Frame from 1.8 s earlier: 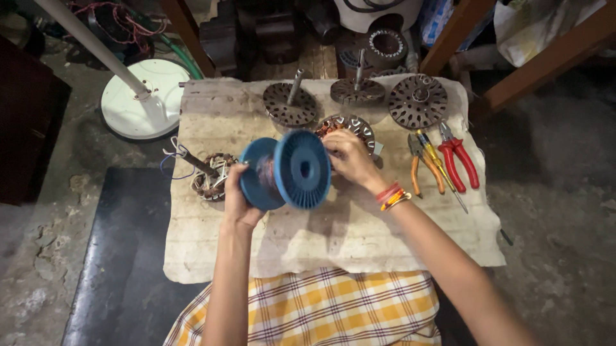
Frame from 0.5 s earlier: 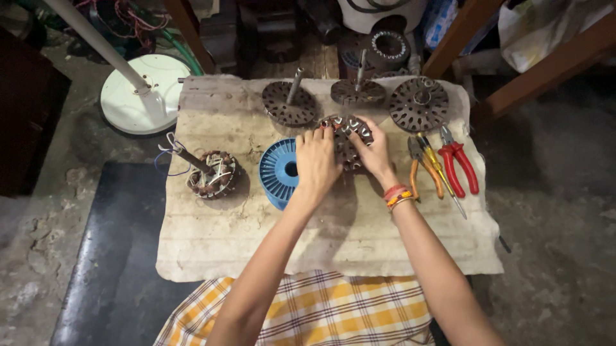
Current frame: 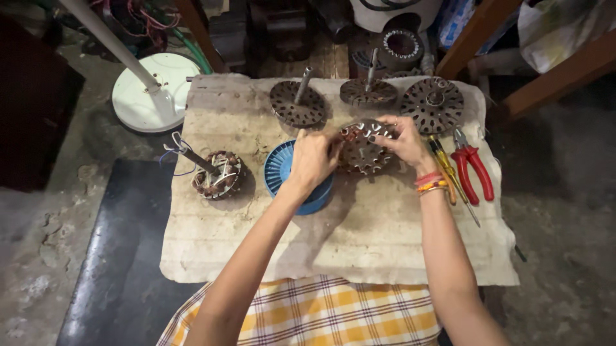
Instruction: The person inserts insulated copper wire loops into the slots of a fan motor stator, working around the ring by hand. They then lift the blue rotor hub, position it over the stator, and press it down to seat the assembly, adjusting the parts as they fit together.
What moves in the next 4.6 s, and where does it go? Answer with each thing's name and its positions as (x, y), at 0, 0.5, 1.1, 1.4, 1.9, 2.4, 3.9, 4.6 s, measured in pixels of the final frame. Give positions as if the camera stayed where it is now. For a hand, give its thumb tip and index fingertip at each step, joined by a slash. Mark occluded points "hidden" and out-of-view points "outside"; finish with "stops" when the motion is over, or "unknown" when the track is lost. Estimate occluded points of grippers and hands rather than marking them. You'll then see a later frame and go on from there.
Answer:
left hand: (340, 144)/(339, 138) (345, 119)/(343, 115) (342, 114)/(341, 108) (335, 112)/(332, 110) (337, 117)/(338, 113) (343, 114)/(348, 115) (335, 106)/(342, 98) (352, 113)/(357, 119)

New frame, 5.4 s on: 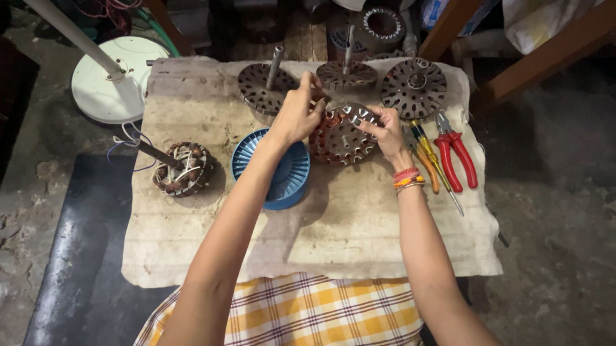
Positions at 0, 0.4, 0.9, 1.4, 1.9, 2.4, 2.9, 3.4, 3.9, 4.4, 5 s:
fan stator with copper coils and white slot liners: (344, 134) (344, 134) (343, 135) (343, 137) (342, 136) (342, 134) (338, 135) (339, 135) (343, 136) (391, 132) (384, 131)
left hand: (324, 99)/(318, 79) (321, 99)/(311, 76) (334, 99)/(338, 81) (323, 90)/(344, 79) (333, 94)/(335, 74) (328, 84)/(328, 63) (330, 95)/(343, 74) (331, 97)/(348, 72) (318, 80)/(319, 47) (305, 73)/(305, 61) (316, 93)/(314, 89)
right hand: (353, 120)/(350, 109) (354, 120)/(351, 109) (351, 120)/(350, 107) (351, 120)/(349, 109) (350, 120)/(348, 111) (350, 121)/(348, 109) (347, 103)/(343, 106) (349, 102)/(345, 108) (358, 102)/(355, 110) (412, 94)/(408, 97) (407, 98)/(407, 90)

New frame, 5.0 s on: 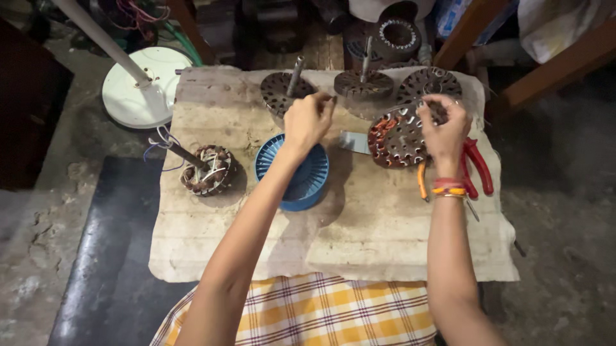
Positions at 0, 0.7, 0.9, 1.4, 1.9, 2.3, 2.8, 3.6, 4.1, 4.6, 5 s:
blue plastic spool of copper wire: (293, 171) (295, 169) (294, 169) (256, 109) (297, 172) (277, 146) (268, 131) (247, 129) (252, 136) stops
fan stator with copper coils and white slot liners: (398, 137) (374, 120) (374, 120) (374, 120) (374, 120) (374, 120) (374, 120) (380, 132) (384, 136) stops
left hand: (331, 101)/(329, 97) (324, 183)/(302, 126) (311, 196)/(295, 125) (262, 127)/(207, 100) (282, 169)/(291, 123) (317, 159)/(261, 110) (295, 135)/(229, 123) (283, 125)/(233, 97) (343, 131)/(344, 105) (354, 128)/(358, 119) (352, 130)/(354, 125)
right hand: (421, 106)/(422, 98) (326, 136)/(316, 129) (341, 133)/(334, 129) (328, 171)/(318, 168) (330, 147)/(329, 146) (323, 147)/(312, 127) (327, 154)/(317, 126) (397, 100)/(401, 95) (411, 108)/(411, 104) (404, 116)/(405, 104) (381, 121)/(375, 113)

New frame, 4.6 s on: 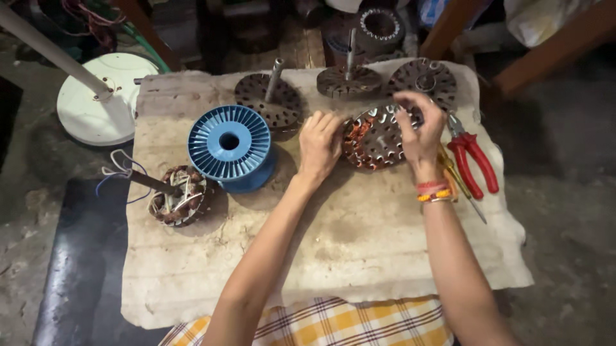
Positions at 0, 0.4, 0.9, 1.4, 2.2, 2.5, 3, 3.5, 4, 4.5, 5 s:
left hand: (340, 128)/(344, 118) (339, 130)/(341, 124) (342, 128)/(347, 119) (332, 122)/(333, 115) (336, 124)/(339, 114) (335, 123)/(336, 116) (329, 116)/(327, 116) (321, 128)/(325, 107) (335, 126)/(337, 128) (328, 129)/(328, 124) (329, 125)/(326, 127)
right hand: (392, 111)/(392, 98) (368, 118)/(361, 110) (372, 116)/(365, 104) (359, 117)/(354, 108) (359, 118)/(354, 109) (358, 120)/(354, 110) (358, 119)/(353, 110) (361, 118)/(355, 109) (364, 119)/(356, 110) stops

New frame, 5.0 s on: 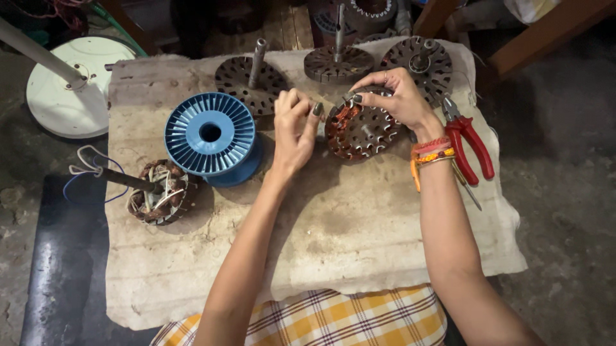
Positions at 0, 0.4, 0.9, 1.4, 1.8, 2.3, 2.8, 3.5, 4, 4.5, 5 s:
left hand: (319, 111)/(316, 113) (334, 121)/(336, 98) (313, 104)/(317, 104) (297, 96)/(307, 100) (274, 89)/(279, 90) (318, 124)/(324, 104) (312, 121)/(322, 109) (313, 117)/(322, 107) (321, 109)/(322, 111) (279, 91)/(290, 86) (312, 122)/(334, 89)
right hand: (359, 101)/(352, 92) (358, 101)/(352, 92) (352, 101)/(346, 91) (334, 108)/(333, 95) (342, 103)/(343, 93) (349, 100)/(349, 92) (351, 100)/(350, 92) (353, 100)/(349, 91) (357, 103)/(350, 92) (352, 96)/(351, 89) (352, 91)/(351, 86)

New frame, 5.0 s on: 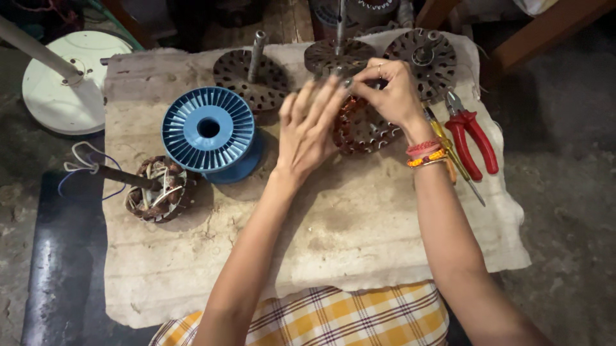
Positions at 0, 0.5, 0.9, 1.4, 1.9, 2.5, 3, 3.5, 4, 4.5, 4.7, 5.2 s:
left hand: (312, 117)/(334, 83) (313, 108)/(323, 94) (293, 94)/(301, 93) (289, 92)/(294, 87) (290, 94)/(282, 78) (313, 111)/(317, 102) (312, 102)/(305, 105) (315, 125)/(309, 122) (292, 110)/(294, 78) (311, 107)/(314, 98) (317, 111)/(318, 103) (318, 103)/(313, 108)
right hand: (353, 85)/(352, 80) (353, 85)/(352, 83) (359, 79)/(354, 84) (345, 110)/(349, 89) (353, 89)/(353, 82) (352, 90)/(351, 83) (364, 87)/(349, 87) (357, 89)/(354, 85) (358, 89)/(356, 85) (358, 89)/(354, 85) (358, 89)/(354, 85) (353, 87)/(347, 83)

